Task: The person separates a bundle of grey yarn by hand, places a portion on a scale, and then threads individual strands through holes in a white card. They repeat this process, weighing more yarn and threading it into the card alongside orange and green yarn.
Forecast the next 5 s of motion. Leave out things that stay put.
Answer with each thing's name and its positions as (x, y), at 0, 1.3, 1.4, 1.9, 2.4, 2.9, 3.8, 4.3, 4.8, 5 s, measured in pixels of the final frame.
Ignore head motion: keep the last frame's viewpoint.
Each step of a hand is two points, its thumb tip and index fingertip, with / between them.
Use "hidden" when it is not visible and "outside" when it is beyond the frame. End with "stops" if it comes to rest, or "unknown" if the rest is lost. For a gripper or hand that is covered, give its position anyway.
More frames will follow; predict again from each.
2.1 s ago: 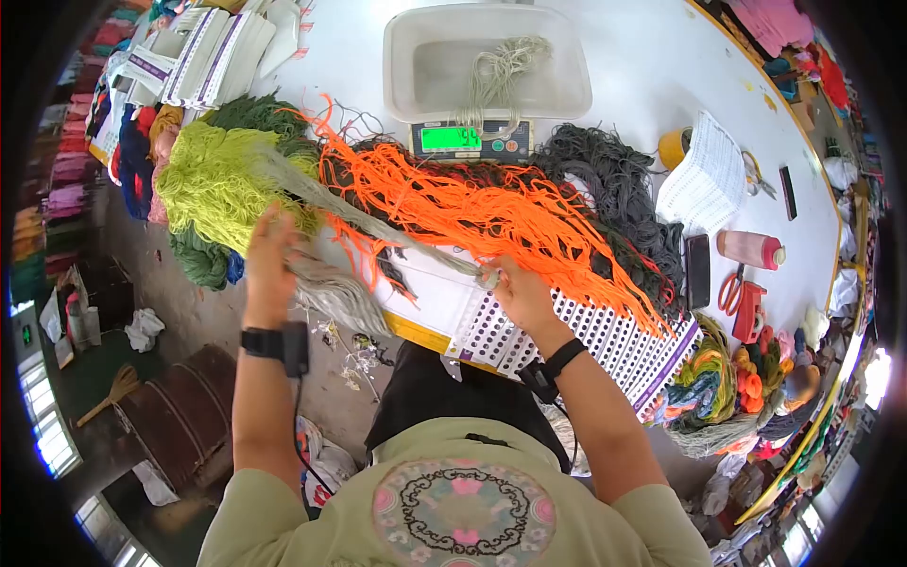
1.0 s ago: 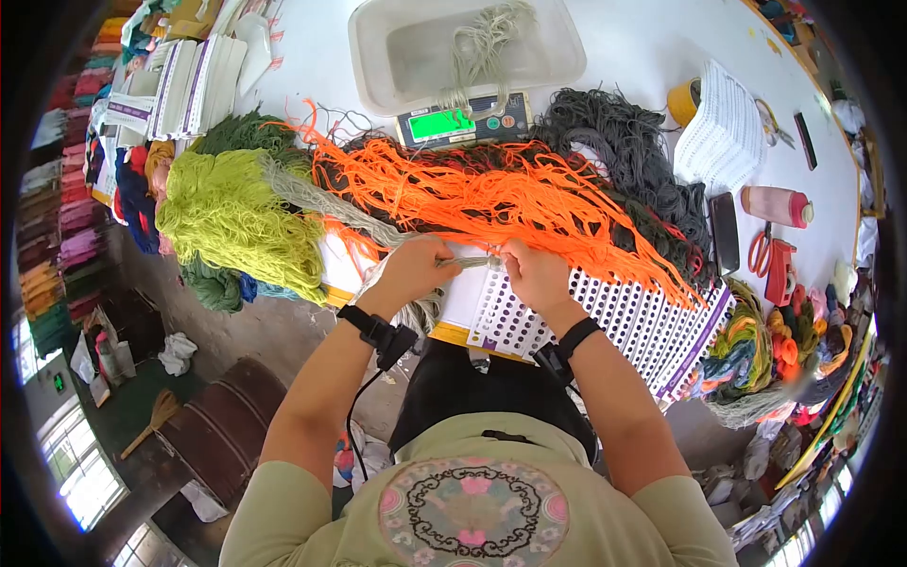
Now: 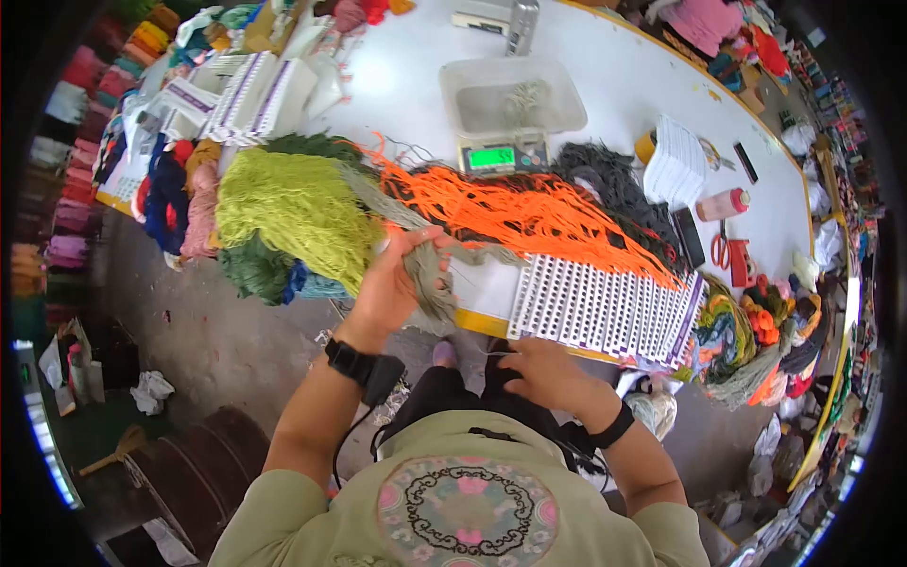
large grey yarn bundle: (428, 281) (446, 281) (416, 281) (457, 283) (466, 278) (466, 277) (499, 282) (504, 283) (519, 277) (484, 278)
thin grey yarn hank: hidden (635, 338) (621, 325) (604, 322) hidden hidden (530, 256) (532, 255) (534, 257) (545, 264)
left hand: (394, 232)/(436, 233) (455, 249)/(459, 245) (492, 246)/(494, 247) (545, 261)/(536, 263) (547, 254)/(550, 258) (548, 254)/(550, 260) (515, 241)/(515, 244) (533, 240)/(526, 247) (540, 233)/(545, 241) (559, 262)/(556, 261)
right hand: (509, 369)/(502, 359) (694, 274)/(688, 268) (622, 262)/(618, 260) (556, 253)/(556, 254) (557, 250)/(557, 246) (558, 251)/(559, 246) (562, 253)/(562, 252) (561, 253)/(561, 252) (551, 254)/(556, 252) (546, 258)/(551, 253)

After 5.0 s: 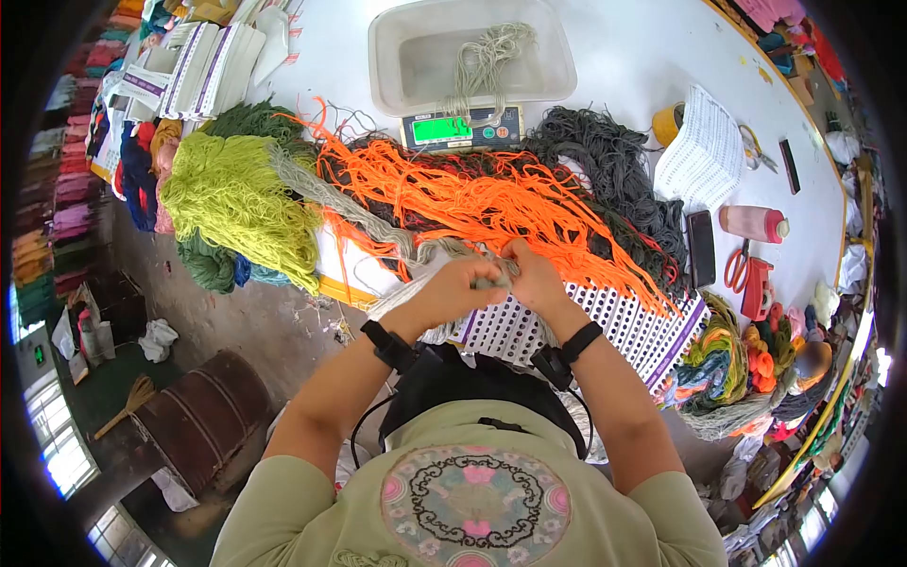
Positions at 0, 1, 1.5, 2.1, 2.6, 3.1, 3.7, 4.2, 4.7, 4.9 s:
large grey yarn bundle: (400, 302) (413, 294) (376, 285) (403, 278) (423, 298) (413, 286) (307, 420) (219, 364) (372, 291) (397, 293)
thin grey yarn hank: (499, 269) (515, 277) (401, 230) (381, 224) (374, 221) (359, 214) stops
thin grey yarn hank: hidden hidden hidden hidden hidden hidden (379, 407) (668, 461) (646, 356) (647, 349)
white punched thread card: (488, 319) (495, 321) (491, 309) (485, 313) (473, 306) stops
left hand: (499, 287)/(500, 282) (503, 279)/(505, 269) (306, 211)/(312, 207) (478, 265)/(477, 260) (458, 259)/(452, 256) (415, 242)/(436, 231) (271, 410)/(315, 362) (173, 329)/(173, 304) (499, 271)/(495, 271) (511, 276)/(501, 271)
right hand: (499, 265)/(510, 256) (500, 276)/(502, 258) (502, 263)/(508, 262) (511, 266)/(509, 260) (510, 260)/(512, 258) (500, 265)/(505, 257) (430, 403)/(431, 387) (786, 481)/(794, 470) (538, 274)/(543, 272) (526, 270)/(529, 268)

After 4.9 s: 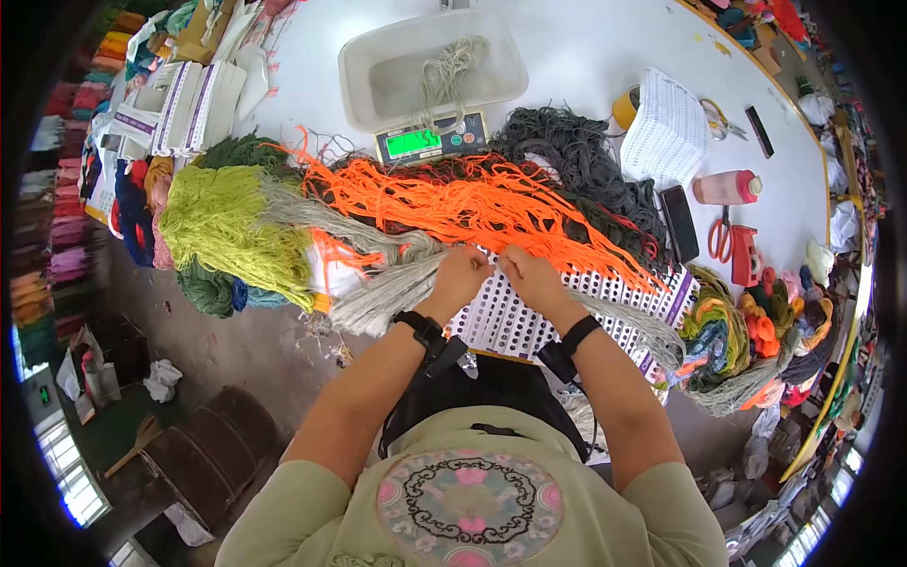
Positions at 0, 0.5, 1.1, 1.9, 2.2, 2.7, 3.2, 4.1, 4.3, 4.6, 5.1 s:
large grey yarn bundle: (385, 298) (393, 294) (433, 295) (447, 309) (454, 304) (377, 290) (405, 274) (423, 292) (421, 280) (384, 311) (322, 397)
thin grey yarn hank: (635, 322) (636, 319) (613, 306) (617, 306) (608, 301) (382, 237) (373, 225) (362, 223) (354, 222) stops
white punched thread card: (482, 308) (491, 306) (490, 307) (492, 313) (488, 312) (477, 305) (475, 311) (465, 304) stops
left hand: (493, 270)/(483, 268) (494, 261)/(496, 265) (454, 244)/(455, 247) (499, 275)/(514, 268) (493, 268)/(499, 265) (335, 210)/(335, 203) (476, 263)/(474, 256) (450, 253)/(446, 246) (429, 231)/(445, 232) (344, 264)/(398, 252) (233, 380)/(296, 388)
right hand: (505, 262)/(508, 260) (502, 255)/(506, 251) (505, 264)/(507, 258) (504, 270)/(498, 258) (501, 269)/(496, 260) (493, 259)/(503, 253) (502, 261)/(504, 254) (500, 257)/(503, 256) (499, 260)/(502, 254) (458, 282)/(463, 270) (384, 394)/(382, 390)

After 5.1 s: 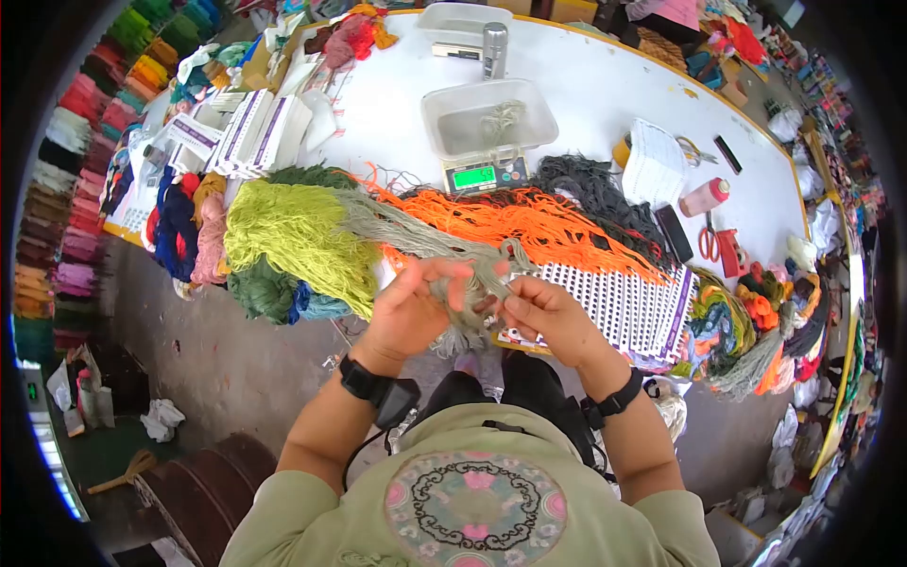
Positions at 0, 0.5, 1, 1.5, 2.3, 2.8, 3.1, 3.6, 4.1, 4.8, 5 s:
large grey yarn bundle: (472, 295) (389, 285) (338, 270) (463, 279) (476, 280) (492, 289) (484, 285) (480, 281) (498, 279) (489, 271) (472, 280)
thin grey yarn hank: hidden (664, 340) (680, 321) (650, 274) (644, 272) (639, 270) (640, 271) (639, 271) (631, 271) (509, 237) (478, 229)
white punched thread card: hidden hidden hidden (545, 298) (551, 307) (553, 304) (553, 306) (552, 307) (549, 316) (545, 306) (542, 307)
left hand: (404, 266)/(466, 269) (287, 209)/(305, 188) (269, 205)/(275, 205) (549, 261)/(545, 266) (554, 267)/(554, 272) (522, 255)/(524, 257) (538, 257)/(533, 264) (539, 255)/(539, 260) (565, 265)/(572, 269) (458, 219)/(461, 219) (440, 208)/(439, 206)
right hand: (513, 300)/(508, 302) (798, 327)/(797, 326) (772, 284)/(774, 282) (565, 249)/(566, 255) (560, 263)/(561, 260) (567, 264)/(566, 262) (567, 264)/(566, 261) (567, 266)/(565, 261) (562, 273)/(560, 265) (558, 265)/(559, 264) (554, 269)/(558, 265)

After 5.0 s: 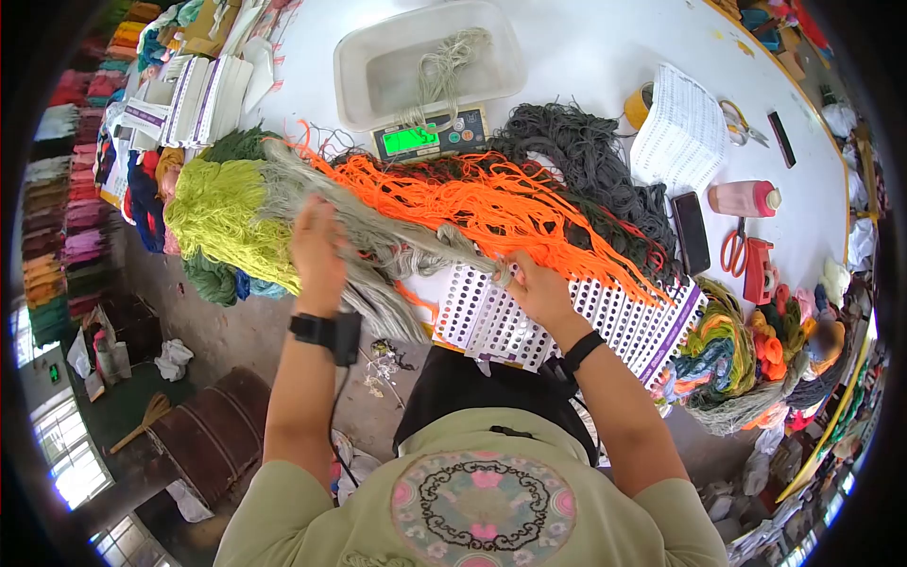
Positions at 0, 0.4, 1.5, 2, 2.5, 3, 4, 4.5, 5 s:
large grey yarn bundle: (376, 298) (402, 287) (409, 275) (421, 290) (386, 309) (284, 308) (384, 251) stops
thin grey yarn hank: (390, 227) (382, 225) (377, 222) (366, 218) hidden hidden hidden hidden hidden
thin grey yarn hank: hidden hidden hidden hidden hidden (570, 401) (644, 336) stops
white punched thread card: (483, 315) (485, 321) (475, 318) (465, 308) (424, 346) (424, 346) hidden hidden hidden
left hand: (336, 206)/(337, 202) (487, 272)/(488, 268) (494, 271)/(493, 262) (461, 252)/(461, 242) (307, 280)/(396, 254) (162, 284)/(170, 249) (513, 282)/(507, 281) (511, 278)/(513, 280) (514, 277)/(515, 280)
right hand: (497, 278)/(510, 266) (504, 278)/(511, 267) (503, 276)/(511, 270) (507, 270)/(512, 266) (407, 319)/(415, 300) (722, 420)/(722, 419) (525, 277)/(526, 275) stops

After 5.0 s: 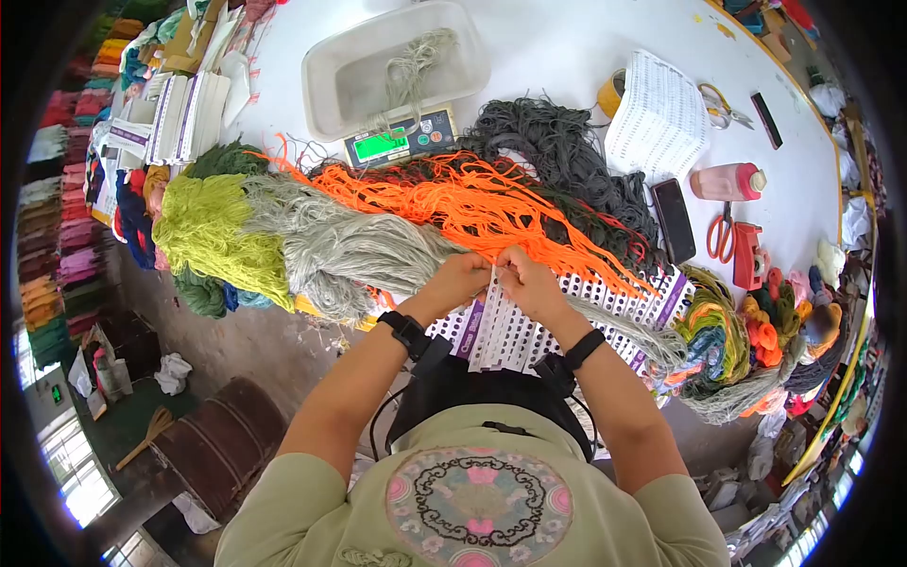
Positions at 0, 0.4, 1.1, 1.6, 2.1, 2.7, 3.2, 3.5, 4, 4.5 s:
large grey yarn bundle: (361, 258) (361, 258) (361, 258) (361, 258) (361, 258) (361, 258) (361, 258) (361, 258) (357, 244) (219, 356)
thin grey yarn hank: (626, 329) (611, 318) (609, 315) (486, 265) (415, 250) (475, 273) (478, 267) (477, 270) (452, 262) hidden
white punched thread card: (486, 319) (487, 321) (486, 327) (483, 319) (472, 317) (477, 318) (476, 317) (475, 320) (468, 317) (412, 349)
left hand: (488, 276)/(491, 278) (445, 257)/(451, 262) (491, 282)/(508, 279) (449, 264)/(465, 256) (350, 232)/(350, 224) (464, 272)/(461, 270) (479, 278)/(473, 267) (483, 278)/(482, 269) (431, 255)/(428, 247) (243, 283)/(327, 255)
right hand: (501, 271)/(503, 266) (501, 275)/(505, 272) (499, 281)/(496, 269) (494, 275)/(499, 264) (489, 285)/(494, 264) (497, 271)/(499, 268) (501, 272)/(501, 269) (492, 280)/(500, 273) (493, 274)/(498, 271) (405, 288)/(415, 273)

